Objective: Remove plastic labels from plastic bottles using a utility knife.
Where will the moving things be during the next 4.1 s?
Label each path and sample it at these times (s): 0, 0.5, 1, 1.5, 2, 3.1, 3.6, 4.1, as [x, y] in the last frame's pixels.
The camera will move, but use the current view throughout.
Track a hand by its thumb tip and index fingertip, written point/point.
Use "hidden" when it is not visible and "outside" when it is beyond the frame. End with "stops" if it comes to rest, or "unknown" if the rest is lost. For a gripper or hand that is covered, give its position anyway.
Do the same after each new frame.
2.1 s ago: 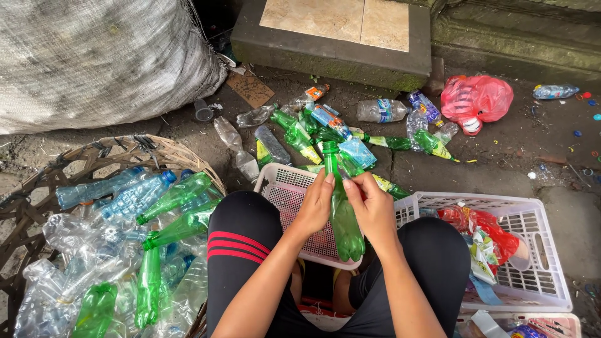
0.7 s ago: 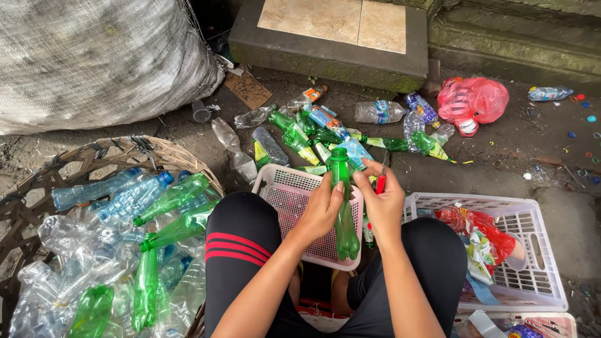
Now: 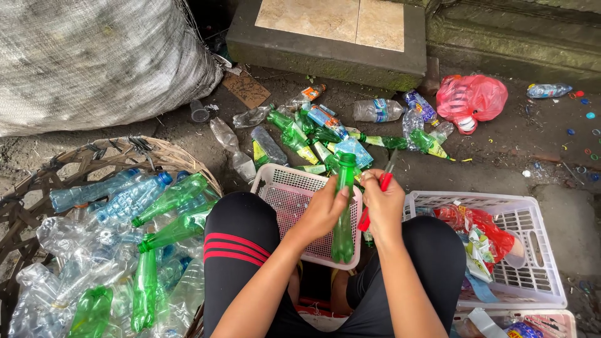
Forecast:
red utility knife: [381, 190] [378, 186] [377, 190] [375, 188] [381, 187] [379, 186] [387, 192] [523, 202]
left hand: [348, 193]/[340, 177] [342, 187]/[346, 180] [347, 191]/[342, 176] [349, 194]/[336, 175] [350, 193]/[339, 176] [350, 196]/[337, 178] [343, 190]/[354, 186] [330, 173]/[358, 188]
right hand: [369, 176]/[367, 177] [364, 174]/[368, 173] [360, 177]/[363, 175] [359, 179]/[366, 179] [363, 177]/[362, 176] [363, 181]/[364, 181] [374, 178]/[372, 177] [502, 199]/[513, 211]

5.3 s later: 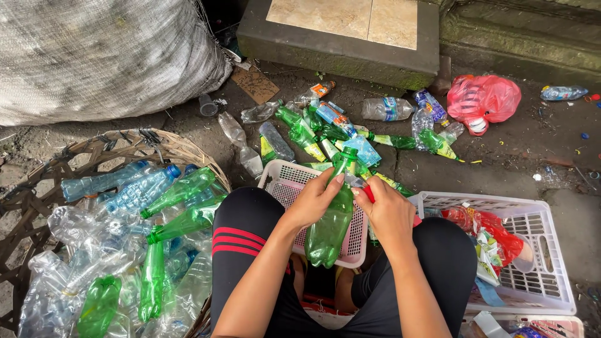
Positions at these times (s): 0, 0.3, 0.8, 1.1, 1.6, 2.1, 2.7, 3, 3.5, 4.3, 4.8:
yellow and white label scrap: hidden hidden hidden hidden hidden hidden [338, 160] [342, 163] [344, 164] [342, 167] [346, 170]
left hand: [342, 177]/[348, 172] [343, 181]/[343, 175] [344, 183]/[343, 176] [346, 185]/[345, 180] [345, 185]/[341, 175] [346, 186]/[342, 178] [326, 163]/[328, 172] [332, 168]/[326, 178] [334, 171]/[326, 180] [329, 172]/[323, 183] [332, 176]/[330, 185]
right hand: [354, 191]/[369, 188] [355, 188]/[371, 188] [357, 185]/[370, 185] [358, 184]/[367, 186] [356, 184]/[368, 185] [357, 181]/[369, 183] [350, 201]/[360, 175] [349, 200]/[361, 169] [350, 197]/[363, 164] [346, 199]/[364, 198] [346, 194]/[364, 190]

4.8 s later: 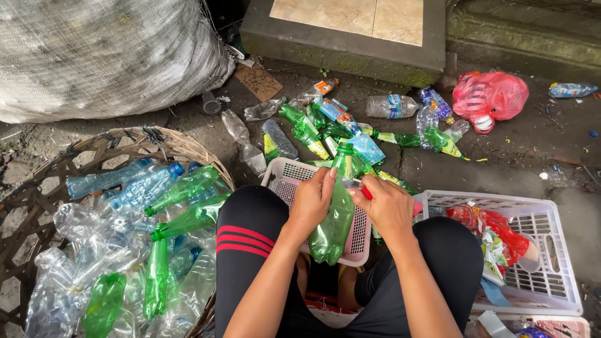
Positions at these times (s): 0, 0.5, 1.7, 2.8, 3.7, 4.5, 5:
green plastic bottle: [335, 207] [336, 206] [338, 205] [340, 206] [350, 211] [313, 213] [338, 214]
red utility knife: [369, 193] [368, 194] [364, 188] [377, 186] [392, 187] [449, 199] [567, 257]
yellow and white label scrap: [348, 167] [348, 166] [347, 163] hidden [367, 173] [433, 167] hidden
left hand: [335, 173]/[332, 182] [333, 171]/[329, 182] [337, 171]/[329, 183] [335, 173]/[329, 182] [352, 180]/[339, 186] [309, 166]/[332, 192] [327, 171]/[348, 186]
right hand: [349, 191]/[367, 187] [347, 190]/[366, 189] [349, 180]/[359, 186] [361, 178]/[360, 178] [375, 175]/[375, 177] [443, 173]/[441, 173] [549, 255]/[557, 262]

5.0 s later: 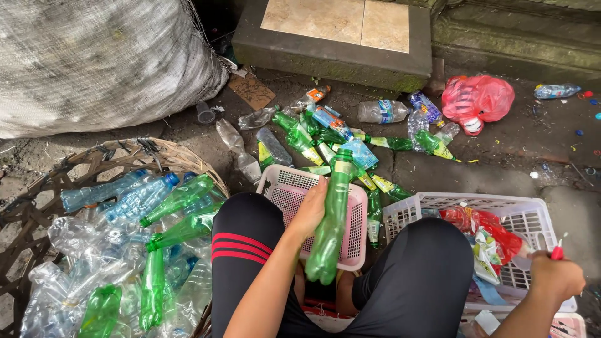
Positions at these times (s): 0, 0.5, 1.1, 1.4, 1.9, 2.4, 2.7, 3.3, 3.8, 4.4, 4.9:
red utility knife: [557, 254] [528, 213] [357, 204] [358, 200] [359, 201] [361, 198] [360, 197] [362, 193] [378, 193] [387, 191] [457, 206]
left hand: [321, 176]/[342, 191] [336, 181]/[343, 175] [330, 178]/[322, 175] [335, 181]/[328, 177] [333, 180]/[328, 175] [337, 183]/[330, 184] [340, 184]/[331, 190] [343, 188]/[333, 195] [347, 188]/[334, 194] [351, 193]/[338, 196] [337, 177]/[351, 193]
right hand: [539, 253]/[547, 259] [507, 204]/[517, 201] [346, 203]/[357, 192] [347, 197]/[361, 195] [347, 197]/[359, 196] [349, 194]/[363, 194] [349, 192]/[362, 194] [352, 190]/[363, 192] [360, 184]/[364, 174] [369, 184]/[368, 183] [450, 178]/[461, 175]

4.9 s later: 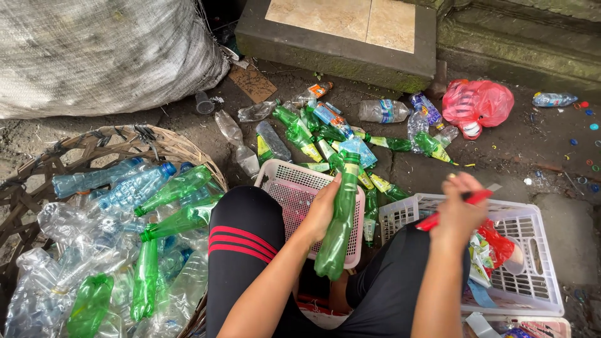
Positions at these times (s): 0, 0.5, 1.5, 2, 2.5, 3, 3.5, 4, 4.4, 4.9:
green plastic bottle: [340, 216] [340, 206] [334, 205] [330, 204] [327, 201] [329, 201] [325, 216] [321, 223] stops
red utility knife: [456, 208] [367, 214] [362, 212] [354, 208] [349, 209] [355, 214] [388, 188] [361, 208] [369, 184] [370, 188]
left hand: [339, 175]/[352, 191] [335, 174]/[345, 179] [329, 169]/[329, 180] [332, 172]/[326, 178] [327, 173]/[320, 173] [329, 172]/[319, 171] [331, 172]/[352, 201] [332, 179]/[351, 204] [336, 177]/[344, 209] [337, 181]/[341, 212]
right hand: [451, 181]/[462, 178] [361, 210]/[369, 179] [360, 198]/[354, 180] [351, 208]/[349, 182] [342, 204]/[341, 181] [355, 201]/[348, 183] [387, 180]/[377, 170] [345, 211]/[364, 202] [348, 187]/[366, 185] [353, 187]/[369, 185]

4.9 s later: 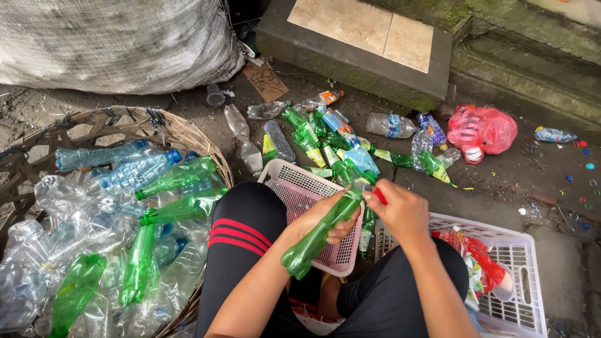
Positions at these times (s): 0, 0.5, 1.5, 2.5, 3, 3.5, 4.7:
green plastic bottle: [327, 227] [323, 226] [327, 232] [333, 225] [330, 230] [314, 163] [305, 168]
red utility knife: [380, 196] [380, 209] [389, 213] [537, 266] [393, 200] [387, 200] [359, 210]
left hand: [348, 186]/[349, 216] [347, 190]/[355, 216] [360, 204]/[368, 210] [342, 177]/[361, 216] [351, 184]/[371, 219] [341, 184]/[340, 175] [337, 182]/[333, 173]
right hand: [363, 193]/[379, 193] [372, 205]/[364, 187] [384, 218]/[374, 199] [516, 267]/[533, 265] [368, 188]/[361, 177] [374, 185]/[371, 181] [364, 192]/[354, 177]

